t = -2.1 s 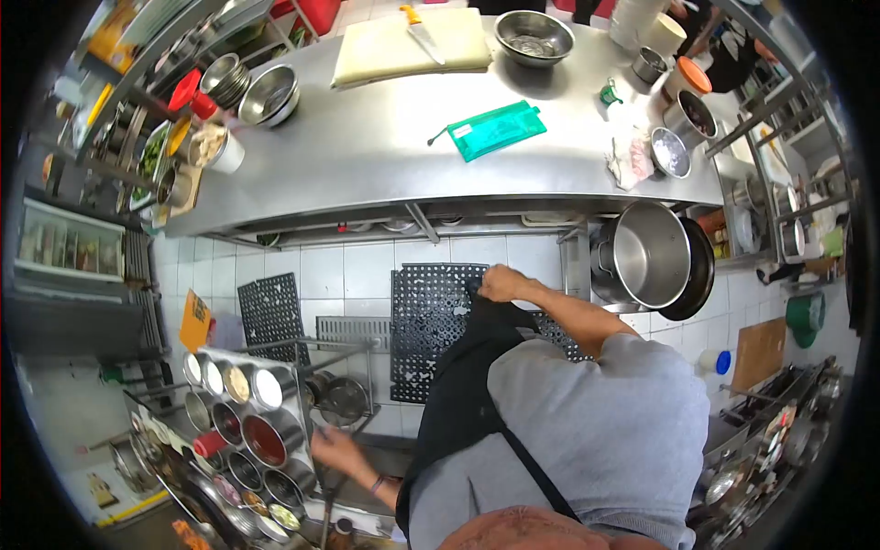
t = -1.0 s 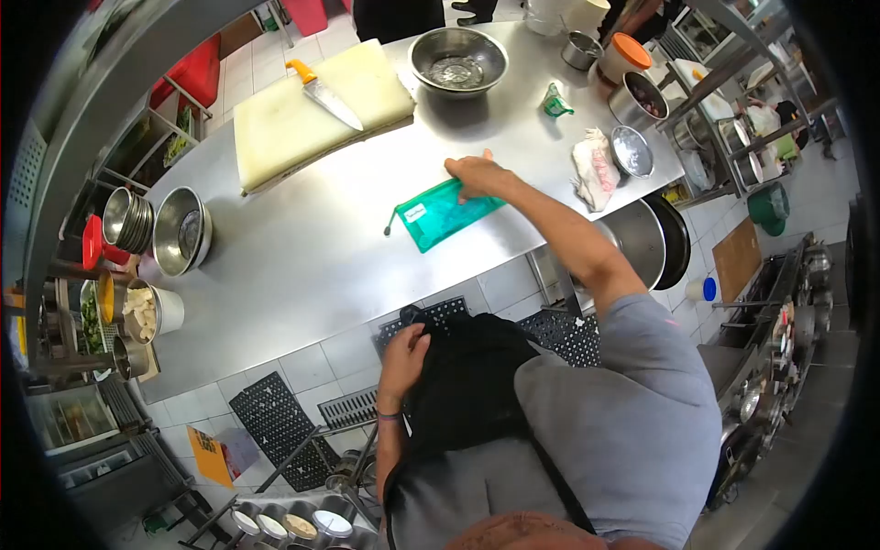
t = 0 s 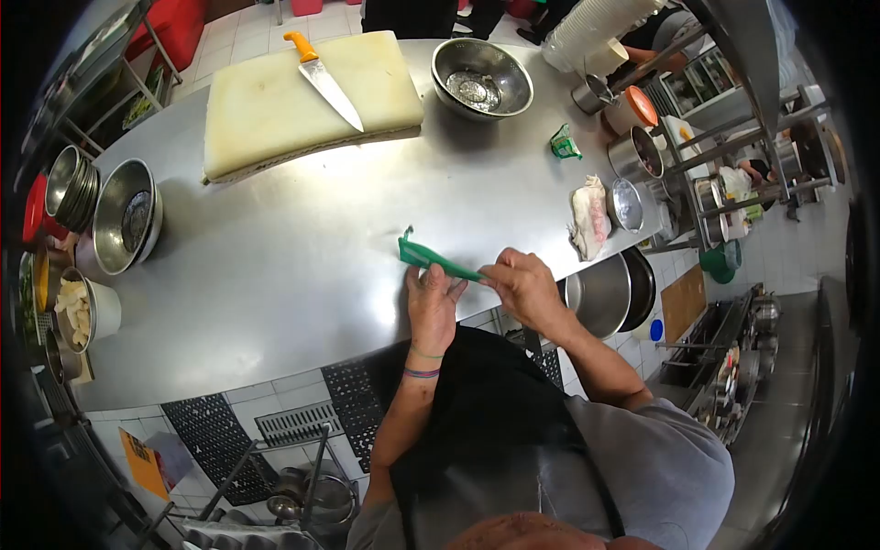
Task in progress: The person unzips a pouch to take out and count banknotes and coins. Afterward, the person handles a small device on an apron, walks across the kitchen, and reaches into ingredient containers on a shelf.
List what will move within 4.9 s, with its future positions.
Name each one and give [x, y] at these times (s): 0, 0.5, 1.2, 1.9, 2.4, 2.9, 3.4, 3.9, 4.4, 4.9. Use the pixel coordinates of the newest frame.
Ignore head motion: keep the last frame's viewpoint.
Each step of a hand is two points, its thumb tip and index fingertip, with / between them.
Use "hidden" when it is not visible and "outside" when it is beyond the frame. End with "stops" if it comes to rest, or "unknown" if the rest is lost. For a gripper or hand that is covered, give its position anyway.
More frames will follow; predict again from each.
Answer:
green zippered pouch: [440, 261] [422, 268] [434, 304] [454, 277] [435, 254] [453, 264] [466, 280] [446, 278] [436, 273] [433, 272]
left hand: [429, 268]/[428, 257] [428, 267]/[400, 248] [425, 283]/[400, 259] [416, 249]/[423, 234] [398, 231]/[401, 224] [405, 216]/[428, 228] [430, 241]/[430, 223] [417, 209]/[414, 219] [379, 205]/[384, 208] [382, 210]/[395, 211]
right hand: [488, 281]/[487, 275] [463, 303]/[459, 291] [443, 305]/[446, 305] [464, 276]/[457, 268] [503, 317]/[505, 313] [528, 285]/[526, 288] [475, 207]/[464, 208] [428, 210]/[421, 210] [439, 249]/[448, 244] [484, 283]/[480, 277]

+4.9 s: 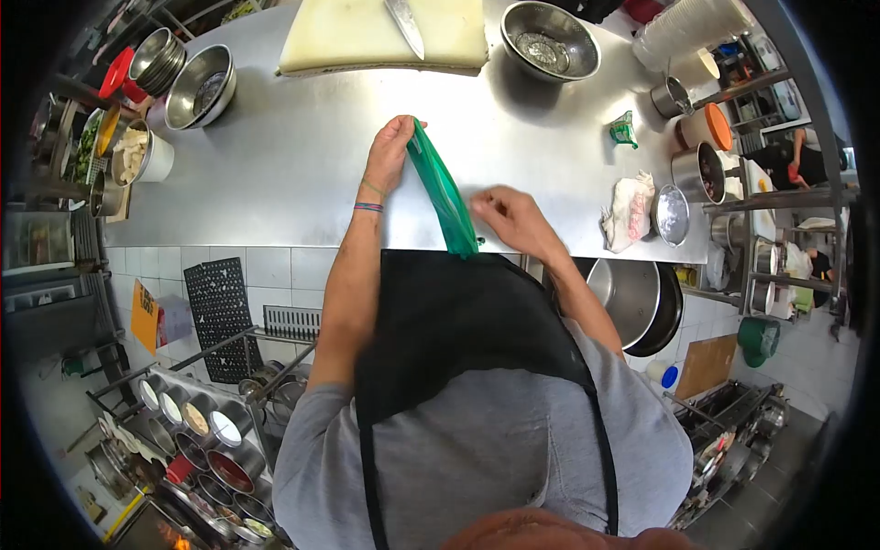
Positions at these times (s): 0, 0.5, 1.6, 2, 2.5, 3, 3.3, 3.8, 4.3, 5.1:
green zippered pouch: [441, 190] [436, 194] [426, 206] [426, 205] [404, 190] [393, 182] [405, 185] [387, 170] stops
bunch of purple banknotes: hidden hidden hidden [409, 194] [442, 166] [477, 159] [480, 158] [464, 163] [444, 161] [454, 161]
left hand: [409, 120]/[423, 125] [428, 168]/[408, 149] [408, 237]/[421, 203] [404, 233]/[414, 185] [385, 201]/[386, 159] [377, 183]/[385, 162] [399, 170]/[365, 155] [438, 145]/[444, 141] [448, 156]/[445, 145] [426, 155]/[426, 148]
right hand: [477, 208]/[478, 204] [448, 189]/[451, 186] [428, 235]/[426, 211] [422, 224]/[425, 197] [445, 156]/[451, 150] [476, 163]/[470, 151] [481, 161]/[475, 150] [474, 163]/[466, 151] [461, 166]/[460, 155] [488, 155]/[486, 141]

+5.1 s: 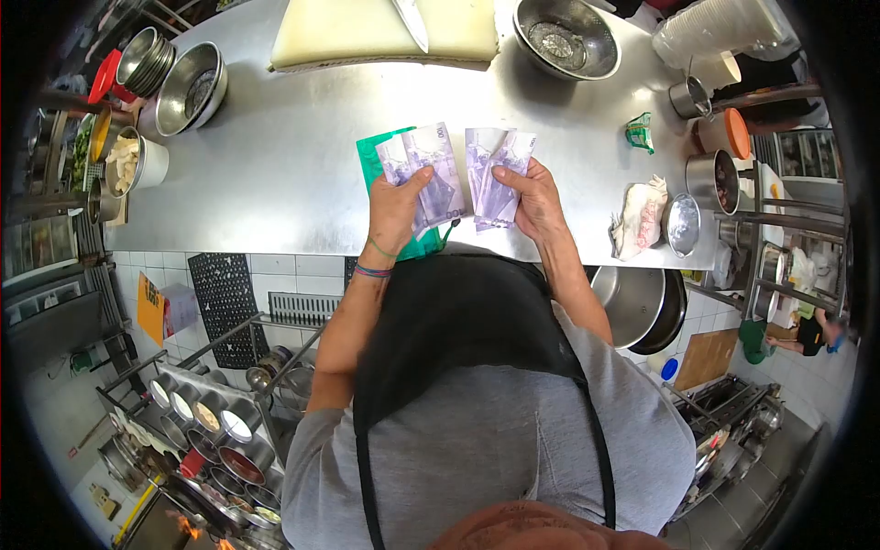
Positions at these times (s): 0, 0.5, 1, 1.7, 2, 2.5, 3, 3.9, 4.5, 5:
green zippered pouch: [385, 181] [385, 181] [385, 181] [385, 181] [385, 181] [385, 181] [385, 181] [396, 201] [393, 210] [383, 230]
bunch of purple banknotes: [461, 176] [459, 188] [429, 182] [412, 206] [421, 225] [418, 229] [449, 254] [357, 232] [357, 216] [341, 219]
left hand: [431, 169]/[431, 160] [455, 181]/[459, 166] [425, 160]/[438, 150] [385, 153]/[391, 130] [393, 171]/[414, 152] [407, 207]/[421, 195] [432, 225]/[441, 214] [371, 228]/[367, 215] [379, 205]/[376, 207] [359, 218]/[360, 215]
right hand: [497, 171]/[496, 155] [485, 186]/[477, 161] [447, 212]/[440, 180] [453, 248]/[439, 195] [443, 232]/[432, 216] [445, 239]/[443, 239] [456, 273]/[463, 280] [427, 214]/[434, 215] [391, 247]/[386, 230] [423, 252]/[404, 251]

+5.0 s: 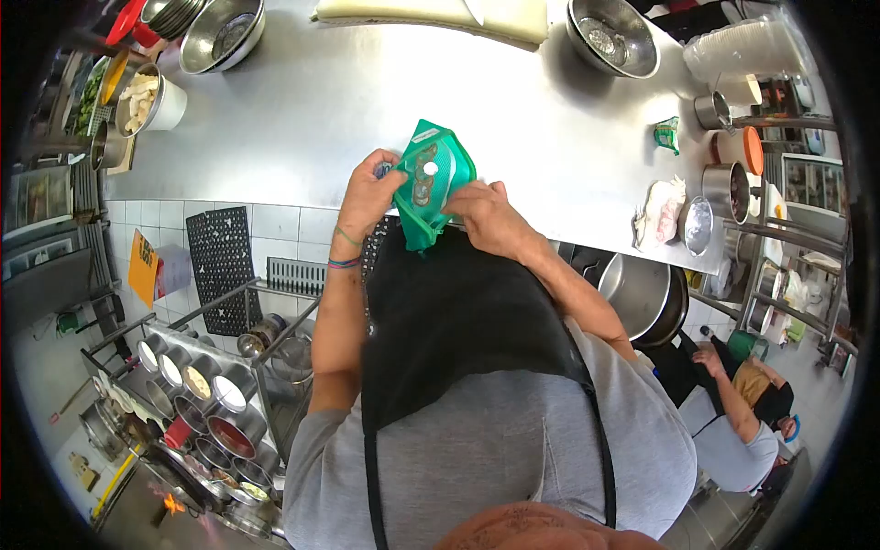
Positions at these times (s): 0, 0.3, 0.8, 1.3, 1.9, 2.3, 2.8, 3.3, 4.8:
green zippered pouch: [433, 184] [436, 178] [422, 177] [442, 175] [446, 169] [445, 173] [444, 177] [441, 173] [450, 168]
bunch of purple banknotes: [384, 170] [405, 147] [377, 172] [397, 162] [394, 163] [393, 163] [397, 161] [399, 162] [410, 149]
left hand: [404, 171]/[404, 170] [423, 152]/[420, 150] [391, 171]/[388, 163] [417, 155]/[420, 158] [414, 158]/[416, 160] [415, 157]/[416, 159] [417, 157]/[418, 158] [420, 157]/[421, 157] [427, 146]/[427, 147]
right hand: [467, 214]/[447, 211] [459, 225]/[436, 218] [462, 210]/[440, 198] [477, 183]/[463, 167] [429, 196]/[427, 189] [431, 186]/[428, 178] [460, 178]/[455, 184] [440, 179]/[447, 176] [456, 142]/[464, 147]

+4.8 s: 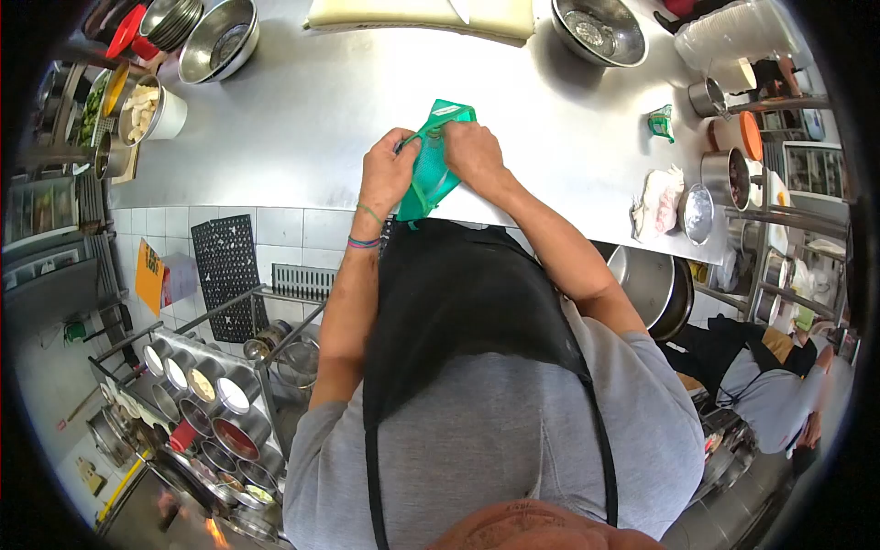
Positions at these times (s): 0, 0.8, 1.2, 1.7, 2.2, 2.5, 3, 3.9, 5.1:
green zippered pouch: [435, 159] [437, 160] [457, 153] [481, 155] [491, 161] [491, 161] [463, 161] [445, 160] [460, 170]
bunch of purple banknotes: [400, 146] [408, 140] [422, 141] [432, 141] [408, 173] [406, 182] [370, 172] [409, 126] [417, 130]
handful of coins: hidden hidden [488, 155] [518, 184] [491, 168] [406, 153] hidden hidden hidden
left hand: [416, 142]/[417, 144] [425, 138]/[424, 140] [441, 140]/[435, 138] [464, 145]/[430, 126] [393, 141]/[403, 141] [396, 146]/[412, 145] [374, 153]/[367, 129] [422, 131]/[422, 131] [436, 135]/[437, 135]
right hand: [446, 138]/[454, 143] [448, 122]/[451, 127] [489, 131]/[475, 133] [520, 170]/[509, 166] [492, 173]/[485, 159] [430, 173]/[422, 155] [484, 160]/[487, 168] [464, 168]/[445, 150] [460, 152]/[461, 154]

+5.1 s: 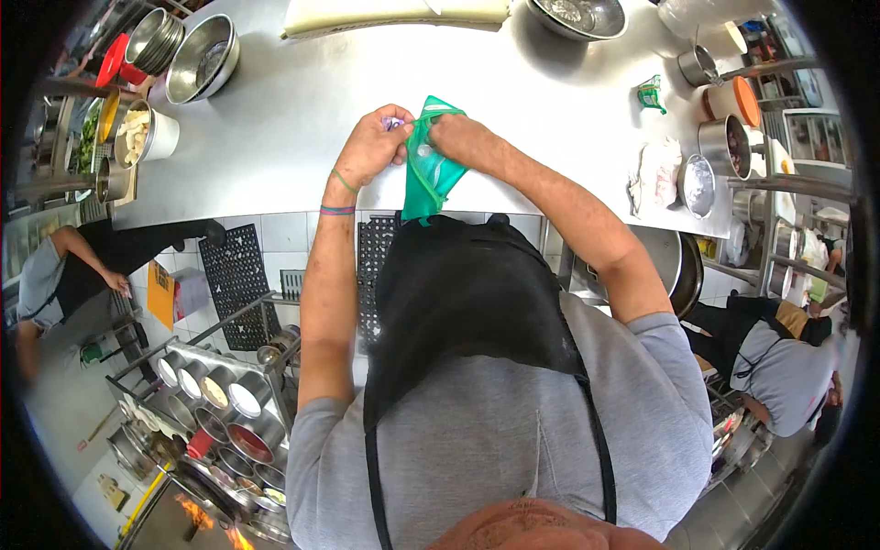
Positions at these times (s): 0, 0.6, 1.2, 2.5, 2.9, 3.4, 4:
green zippered pouch: [433, 158] [431, 154] [435, 161] [484, 161] [478, 166] [444, 170] [417, 159]
bunch of purple banknotes: [393, 124] [394, 126] [394, 130] hidden [439, 142] hidden hidden
handful of coins: hidden [508, 144] hidden [510, 185] hidden hidden hidden
left hand: [412, 127]/[413, 127] [414, 128]/[414, 128] [413, 133]/[414, 132] [425, 147]/[428, 143] [444, 145]/[447, 139] [454, 141]/[451, 138] [420, 128]/[420, 118]
right hand: [442, 142]/[443, 144] [504, 117]/[498, 134] [437, 137]/[438, 138] [497, 159]/[493, 174] [482, 147]/[474, 149] [414, 181]/[403, 170] [407, 147]/[403, 138]

